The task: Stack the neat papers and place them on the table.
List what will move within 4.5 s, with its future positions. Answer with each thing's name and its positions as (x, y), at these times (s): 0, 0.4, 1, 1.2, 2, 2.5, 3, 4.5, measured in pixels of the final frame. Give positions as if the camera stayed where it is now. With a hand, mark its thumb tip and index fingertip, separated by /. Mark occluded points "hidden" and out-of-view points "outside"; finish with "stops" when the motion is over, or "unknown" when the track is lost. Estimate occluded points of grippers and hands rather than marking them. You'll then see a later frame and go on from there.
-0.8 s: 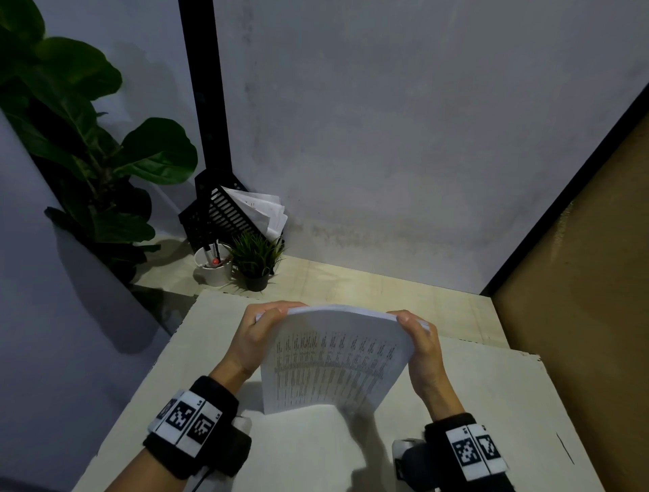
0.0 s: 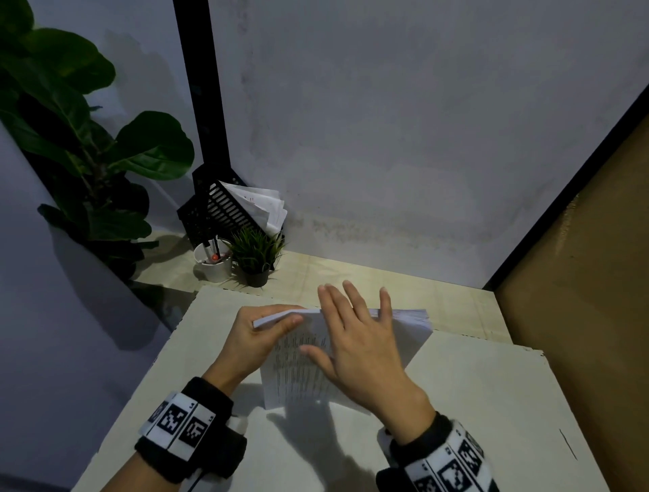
stack of printed white papers: (330, 360) (330, 356) (326, 363) (331, 330) (331, 333) (331, 335) (334, 368) (331, 389)
left hand: (308, 316)/(314, 308) (305, 305)/(313, 305) (301, 316)/(300, 302) (296, 278)/(281, 268) (301, 317)/(306, 315) (296, 352)/(298, 348) (302, 359)/(302, 344) (298, 393)/(279, 375)
right hand: (305, 334)/(326, 297) (395, 318)/(403, 323) (377, 315)/(378, 308) (372, 298)/(375, 291) (357, 334)/(362, 328) (346, 363)/(351, 356) (361, 389)/(361, 379) (353, 415)/(381, 409)

